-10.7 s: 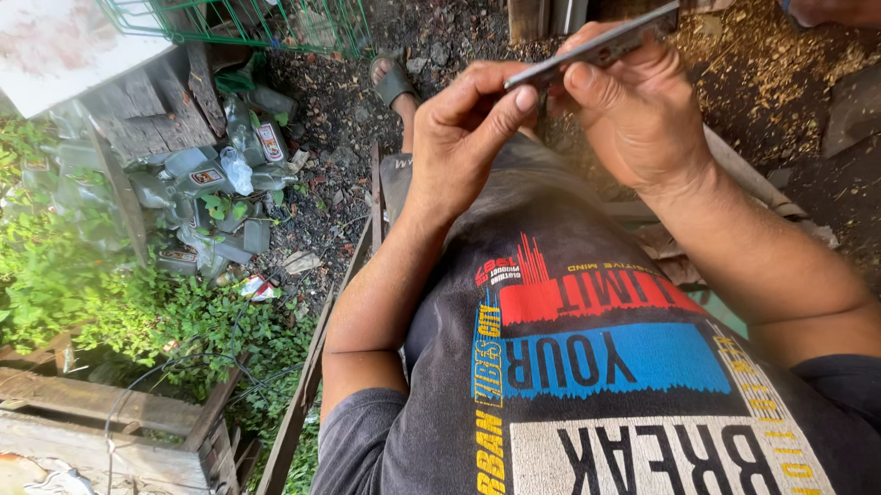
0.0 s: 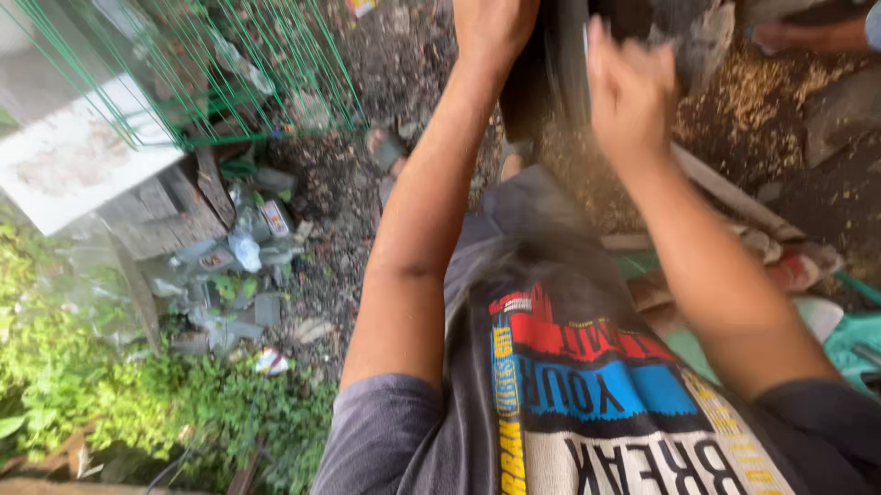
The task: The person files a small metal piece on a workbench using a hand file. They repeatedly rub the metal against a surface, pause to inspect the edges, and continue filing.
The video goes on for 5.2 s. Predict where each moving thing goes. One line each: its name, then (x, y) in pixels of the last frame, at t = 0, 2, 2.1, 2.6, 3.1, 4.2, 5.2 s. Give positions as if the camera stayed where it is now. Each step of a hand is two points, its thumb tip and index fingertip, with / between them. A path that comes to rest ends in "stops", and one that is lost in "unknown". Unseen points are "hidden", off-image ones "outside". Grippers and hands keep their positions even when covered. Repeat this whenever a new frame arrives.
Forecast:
slotted metal planer blade: (588, 62) (648, 229) (625, 227) (428, 222) (426, 259) (470, 248) (464, 256)
right hand: (594, 55)/(583, 38) (640, 200)/(639, 184) (631, 211)/(650, 169) (442, 231)/(436, 215) (455, 264)/(449, 255) (513, 247)/(504, 238) (492, 271)/(457, 223)

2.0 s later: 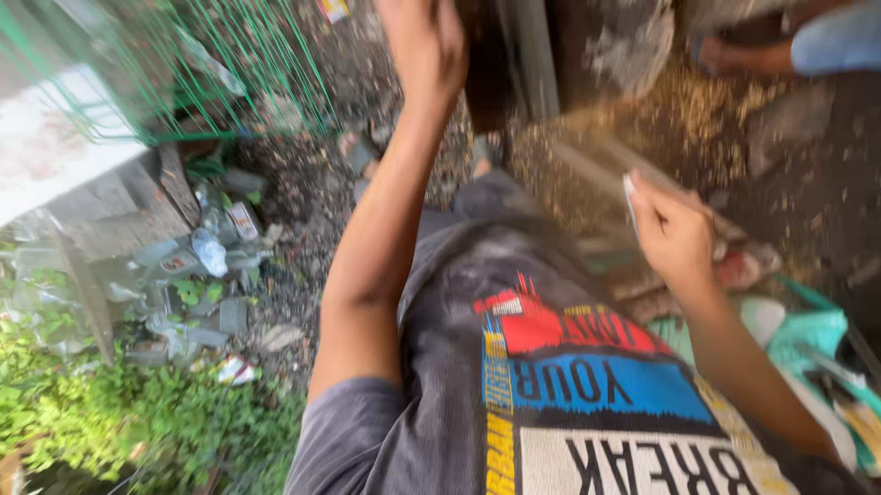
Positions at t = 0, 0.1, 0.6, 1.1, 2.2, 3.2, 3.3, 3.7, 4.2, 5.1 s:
slotted metal planer blade: (632, 206) (609, 205) (420, 192) (418, 229) (462, 220) (456, 227) (461, 241) (431, 286) (446, 179) (472, 181)
left hand: (434, 5)/outside (410, 89)/(401, 46) (408, 223)/(404, 202) (388, 258)/(379, 235) (425, 248)/(422, 222) (466, 295)/(464, 280) (465, 293)/(458, 287) (402, 267)/(394, 246) (419, 211)/(417, 179) (440, 228)/(424, 204)
right hand: (625, 177)/(625, 162) (616, 189)/(635, 147) (435, 200)/(429, 184) (448, 234)/(442, 225) (506, 218)/(497, 209) (484, 242)/(448, 195) (500, 226)/(443, 194) (455, 284)/(429, 273) (449, 189)/(443, 170) (475, 203)/(463, 178)

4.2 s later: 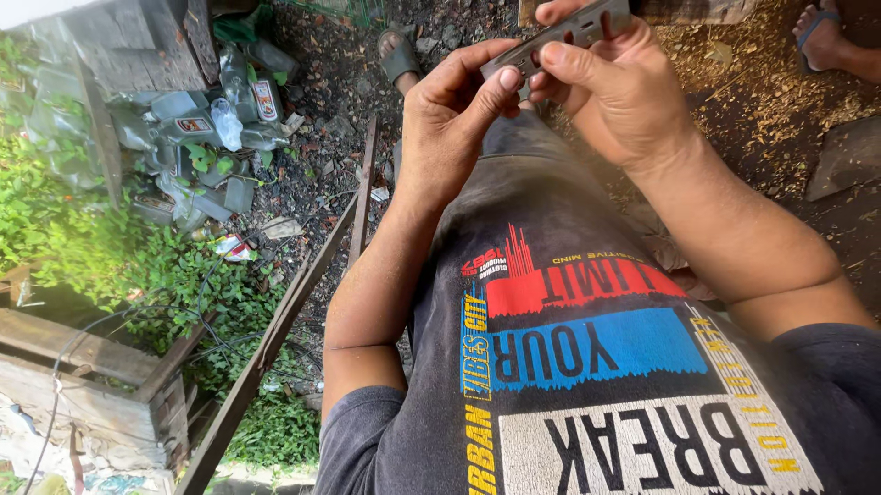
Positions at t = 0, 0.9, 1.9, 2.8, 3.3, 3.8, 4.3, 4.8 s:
slotted metal planer blade: (556, 43) (584, 52) outside outside outside outside outside outside
left hand: (511, 79)/(515, 44) (529, 105)/(528, 62) outside outside outside outside outside outside
right hand: (559, 52)/(559, 27) (574, 85)/(569, 53) unknown

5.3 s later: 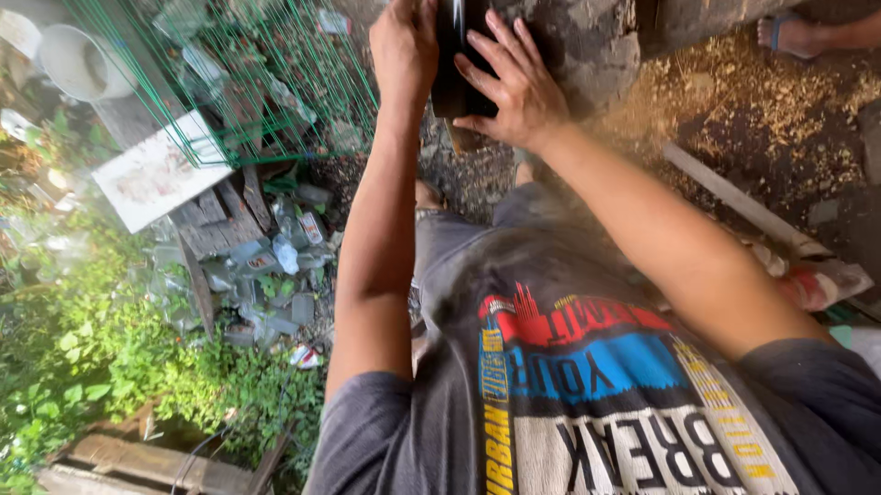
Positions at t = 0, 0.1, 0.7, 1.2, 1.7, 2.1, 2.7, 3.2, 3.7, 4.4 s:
left hand: (431, 20)/(427, 23) (433, 30)/(431, 25) (437, 31)/(421, 24) (435, 13)/(430, 15) (441, 3)/(437, 12) (439, 31)/(432, 21) (444, 30)/(437, 21) (444, 20)/(436, 19) (452, 40)/(445, 24) (415, 184)/(424, 173)
right hand: (456, 138)/(463, 74) (457, 125)/(464, 57) (467, 117)/(473, 57) (463, 127)/(471, 64) (462, 147)/(472, 87) (472, 131)/(478, 70) (472, 137)/(475, 71) (468, 151)/(477, 92) (475, 137)/(484, 76) (480, 131)/(493, 79)

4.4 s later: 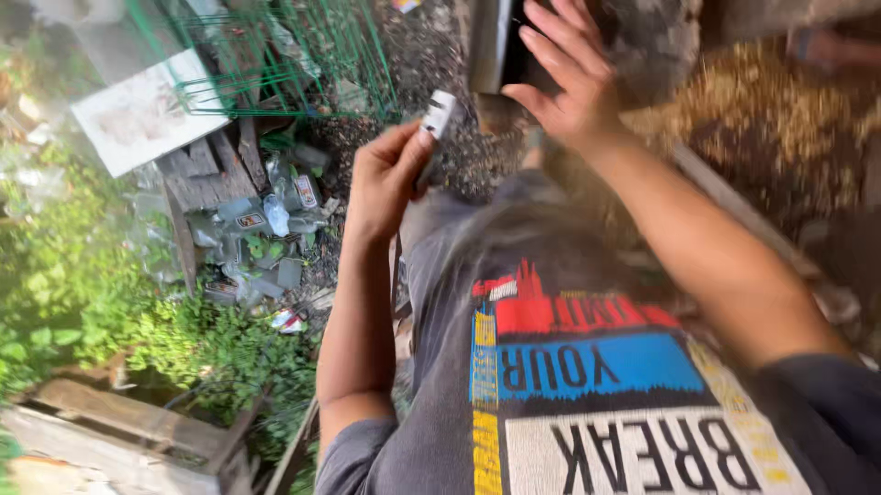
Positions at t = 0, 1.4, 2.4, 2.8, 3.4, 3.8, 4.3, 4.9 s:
slotted metal planer blade: (435, 131) (478, 166) (521, 145) (516, 150) (509, 131) (511, 132) (519, 140) (507, 205)
left hand: (425, 150)/(433, 140) (476, 172)/(473, 135) (502, 170)/(514, 134) (477, 159)/(513, 145) (470, 161)/(475, 135) (473, 163)/(476, 134) (480, 173)/(479, 144) (472, 180)/(475, 170)
right hand: (502, 97)/(524, 38) (510, 179)/(512, 170) (522, 171)/(489, 112) (535, 150)/(517, 115) (540, 130)/(544, 108) (542, 133)/(543, 105) (549, 141)/(552, 111) (518, 209)/(491, 212)

